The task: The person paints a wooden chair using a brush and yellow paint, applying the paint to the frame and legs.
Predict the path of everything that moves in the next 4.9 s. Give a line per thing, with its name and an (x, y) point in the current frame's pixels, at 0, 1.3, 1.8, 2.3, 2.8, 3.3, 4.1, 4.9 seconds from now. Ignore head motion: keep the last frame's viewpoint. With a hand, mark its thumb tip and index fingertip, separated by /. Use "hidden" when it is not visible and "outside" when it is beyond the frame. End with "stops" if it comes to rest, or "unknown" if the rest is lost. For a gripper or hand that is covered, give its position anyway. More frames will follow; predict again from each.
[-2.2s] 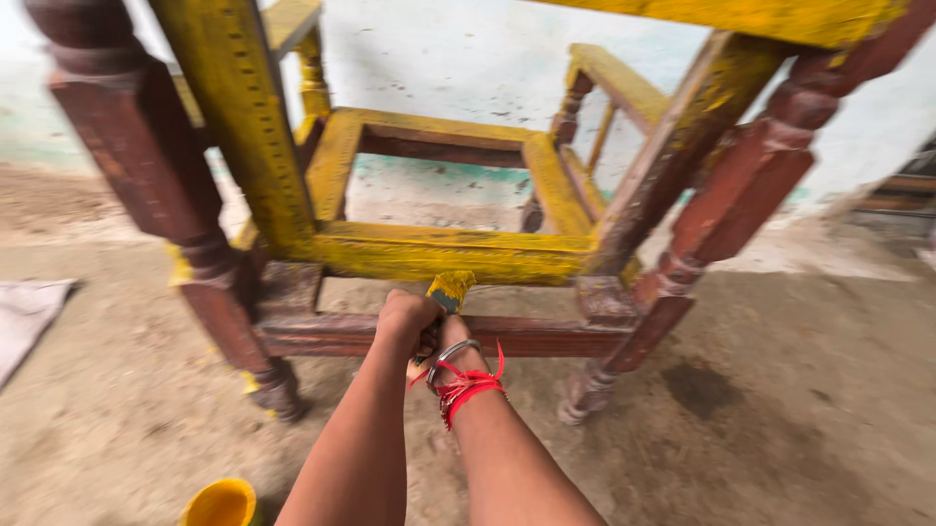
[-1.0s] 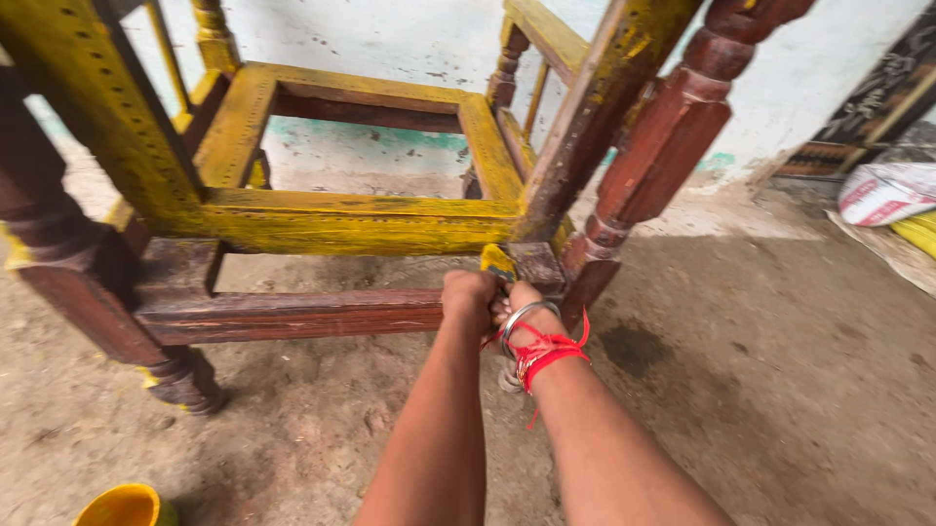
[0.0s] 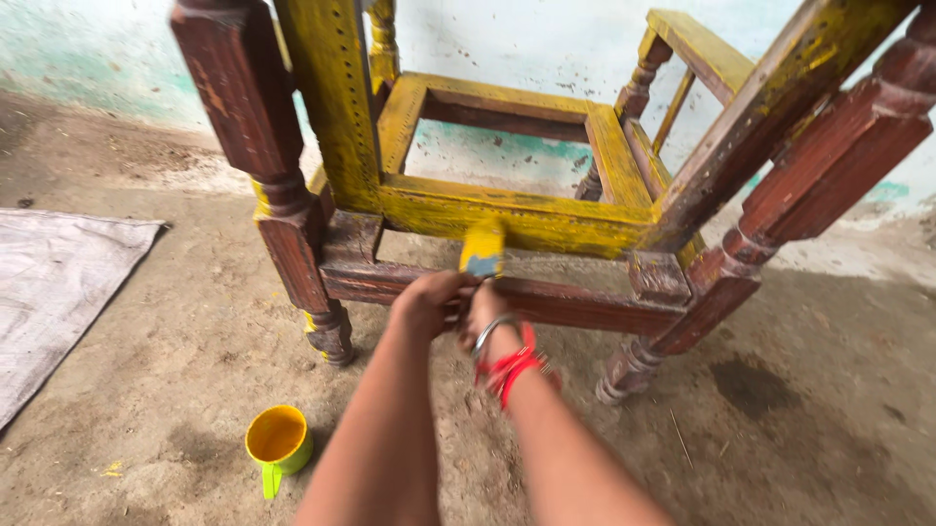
paintbrush with blue-grey handle: (480, 267) (307, 309) (285, 294) (267, 332) (283, 387) (277, 403) (282, 414) (293, 378)
green plastic mug of yellow paint: (279, 441) (279, 441) (279, 441) (279, 441) (279, 441) (279, 441) (300, 440) (298, 398)
left hand: (477, 278)/(473, 287) (283, 306)/(292, 318) (270, 304)/(276, 310) (263, 344)/(267, 364) (256, 414)/(254, 418) (271, 428)/(269, 423) (314, 482)/(306, 484) (329, 421)/(336, 432)
right hand: (489, 276)/(474, 305) (321, 323)/(328, 330) (301, 282)/(307, 284) (269, 314)/(278, 318) (286, 353)/(295, 357) (278, 391)/(283, 389) (285, 404)/(285, 402) (298, 373)/(296, 370)

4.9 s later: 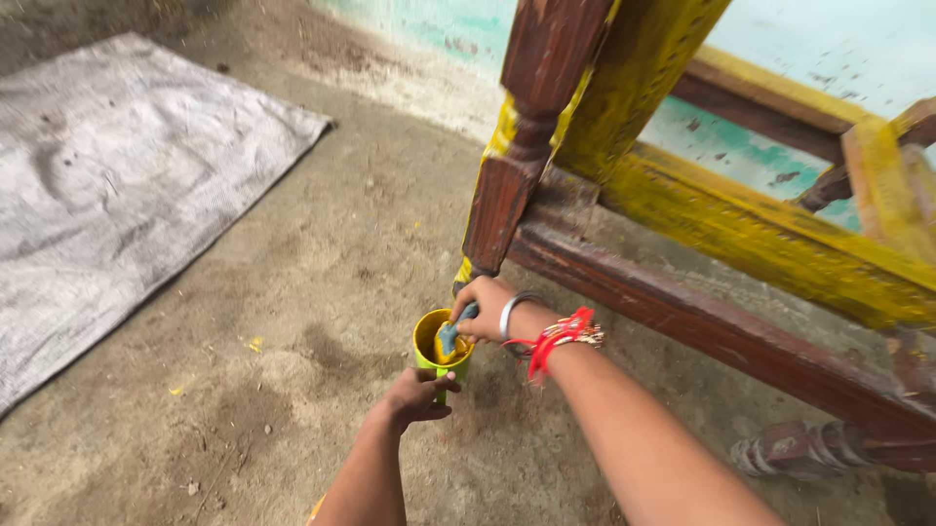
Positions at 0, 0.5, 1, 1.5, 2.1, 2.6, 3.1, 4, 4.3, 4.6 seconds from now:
paintbrush with blue-grey handle: (453, 330) (609, 316) (766, 258) (855, 248) outside outside outside outside (829, 172) (779, 185)
green plastic mug of yellow paint: (442, 348) (559, 356) (751, 275) (850, 249) outside (910, 135) (918, 152) outside (768, 269) (742, 253)
left hand: (454, 378)/(455, 391) (521, 365)/(518, 387) (623, 273)/(598, 298) (704, 235)/(678, 271) (773, 156)/(739, 191) (744, 171)/(714, 191) (768, 180)/(742, 202) (736, 206)/(716, 238) (604, 271)/(589, 295) (583, 263)/(567, 288)
right hand: (461, 327)/(457, 323) (671, 306)/(658, 303) (870, 268)/(826, 260) outside/(896, 243) outside outside outside outside (916, 178)/(848, 169) (846, 196)/(794, 182)

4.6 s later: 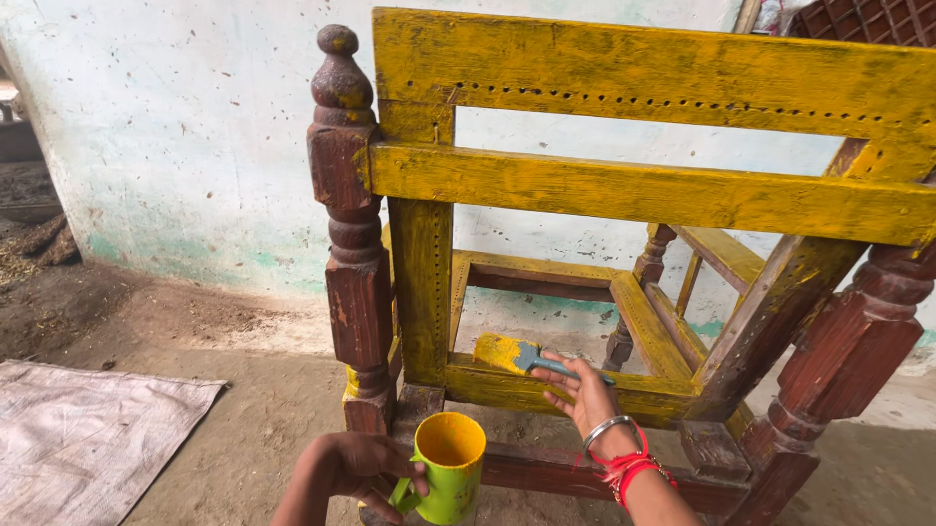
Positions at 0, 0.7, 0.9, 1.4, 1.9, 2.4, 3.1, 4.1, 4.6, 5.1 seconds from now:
paintbrush with blue-grey handle: (537, 362) (616, 376) (650, 392) (728, 411) (616, 366) (523, 424) (446, 402) (427, 381) (450, 378) (447, 369)
green plastic mug of yellow paint: (448, 466) (500, 471) (532, 472) (545, 469) (523, 479) (469, 500) (408, 502) (374, 502) (374, 514) outside
left hand: (424, 468)/(419, 493) (472, 470)/(469, 493) (502, 468)/(500, 490) (511, 461)/(510, 485) (491, 477)/(492, 500) (445, 500)/(445, 523) (383, 523)/outside (360, 521)/outside outside outside
right hand: (571, 360)/(546, 356) (653, 380)/(625, 371) (692, 393)/(662, 385) (770, 416)/(737, 406) (644, 372)/(619, 364) (528, 448)/(521, 427) (451, 398)/(449, 398) (430, 363)/(429, 378) (453, 366)/(454, 378) (445, 363)/(449, 363)

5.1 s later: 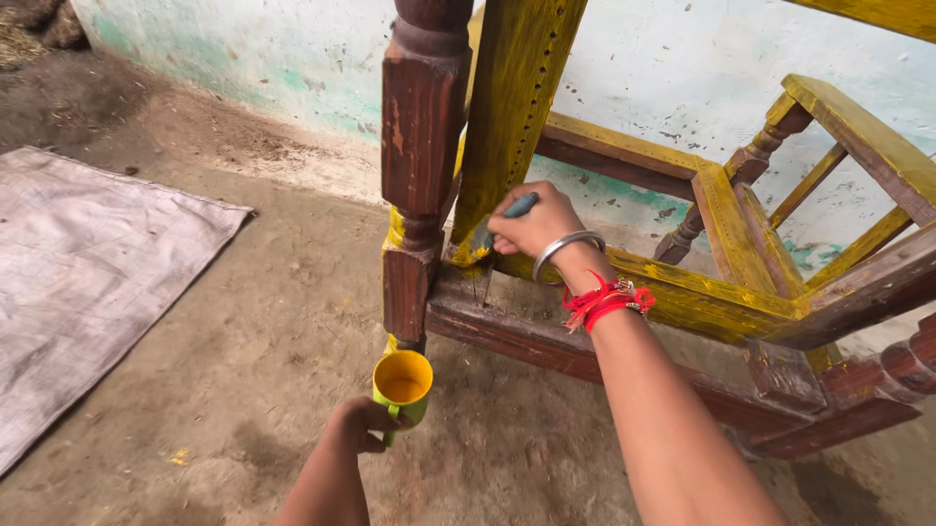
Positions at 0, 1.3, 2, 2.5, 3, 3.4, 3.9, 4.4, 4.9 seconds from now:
paintbrush with blue-grey handle: (493, 229) (468, 246) (471, 245) (473, 244) (473, 250) (469, 253) stops
green plastic mug of yellow paint: (402, 389) (399, 495) (399, 495) (399, 495) (399, 495) (399, 495) (399, 495) (399, 495) hidden
left hand: (408, 427)/(393, 427) (402, 277)/(399, 266) (525, 223)/(506, 213) (520, 233)/(512, 216) (530, 207)/(517, 197) (550, 197)/(543, 190) (551, 190)/(547, 188) (516, 180)/(505, 172) (515, 162)/(505, 158)
right hand: (492, 221)/(495, 223) (460, 230)/(466, 242) (455, 225)/(454, 206) (478, 217)/(472, 223) (481, 213)/(476, 224) (502, 196)/(497, 211) (503, 200)/(489, 198) (467, 198)/(475, 203) (480, 197)/(488, 190)

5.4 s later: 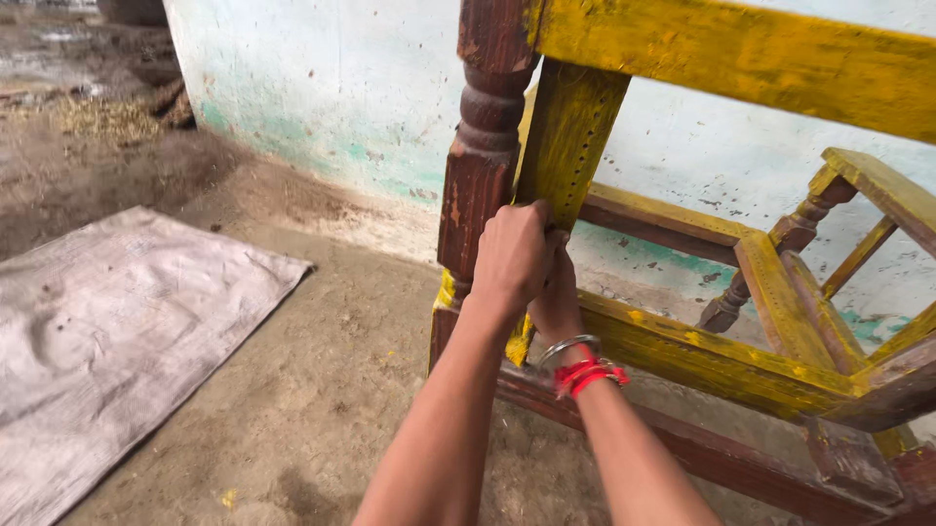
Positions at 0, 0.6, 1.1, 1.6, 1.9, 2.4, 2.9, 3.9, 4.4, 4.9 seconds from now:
paintbrush with blue-grey handle: (526, 319) (547, 303) (535, 309) (525, 314) (526, 309) (539, 333) (534, 334) (559, 333) (549, 327) (536, 319)
left hand: (570, 232)/(550, 226) (595, 226)/(574, 214) (583, 242)/(575, 236) (555, 233)/(551, 232) (549, 243)/(539, 241) (617, 256)/(558, 254) (551, 226)/(524, 236) (482, 295)/(474, 295) (481, 316)/(480, 306) (479, 301)/(477, 289)
right hand: (526, 245)/(533, 233) (542, 247)/(551, 247) (529, 261)/(546, 256) (532, 247)/(538, 246) (523, 275)/(541, 253) (548, 329)/(540, 333) (551, 361)/(557, 356) (582, 355)/(582, 358) (579, 351)/(583, 352) (562, 322)/(563, 330)

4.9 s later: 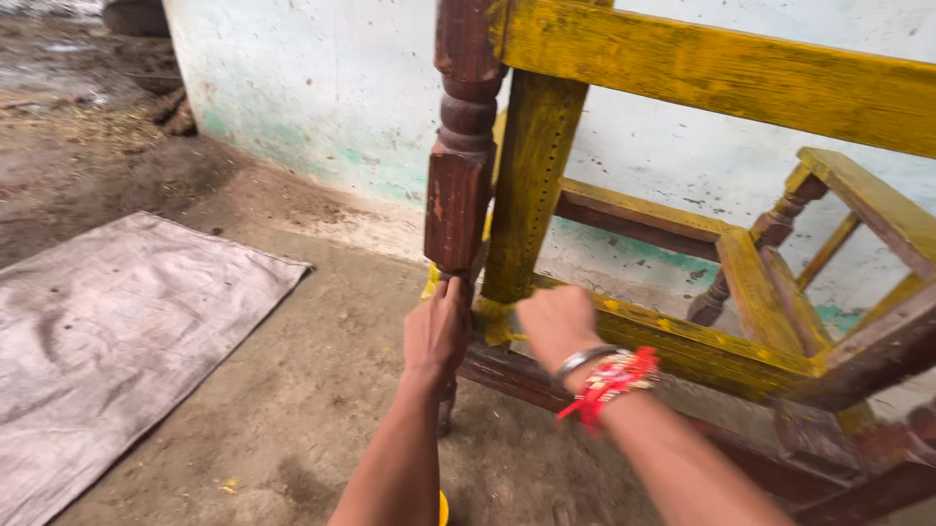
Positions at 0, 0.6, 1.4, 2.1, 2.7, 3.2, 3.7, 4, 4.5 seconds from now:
paintbrush with blue-grey handle: (515, 321) (540, 381) (513, 338) (595, 288) (589, 243) (593, 267) (676, 311) (701, 312) (588, 273)
left hand: (461, 306)/(459, 295) (464, 316)/(463, 300) (472, 323)/(471, 302) (559, 271)/(560, 251) (529, 250)/(526, 231) (558, 252)/(564, 224) (563, 270)/(569, 247) (556, 275)/(561, 254) (506, 284)/(520, 256)
right hand: (539, 324)/(541, 332) (558, 362)/(566, 362) (519, 360)/(520, 355) (629, 292)/(616, 291) (620, 238)/(605, 245) (629, 208)/(611, 251) (664, 267)/(679, 299) (692, 273)/(700, 299) (591, 234)/(586, 270)

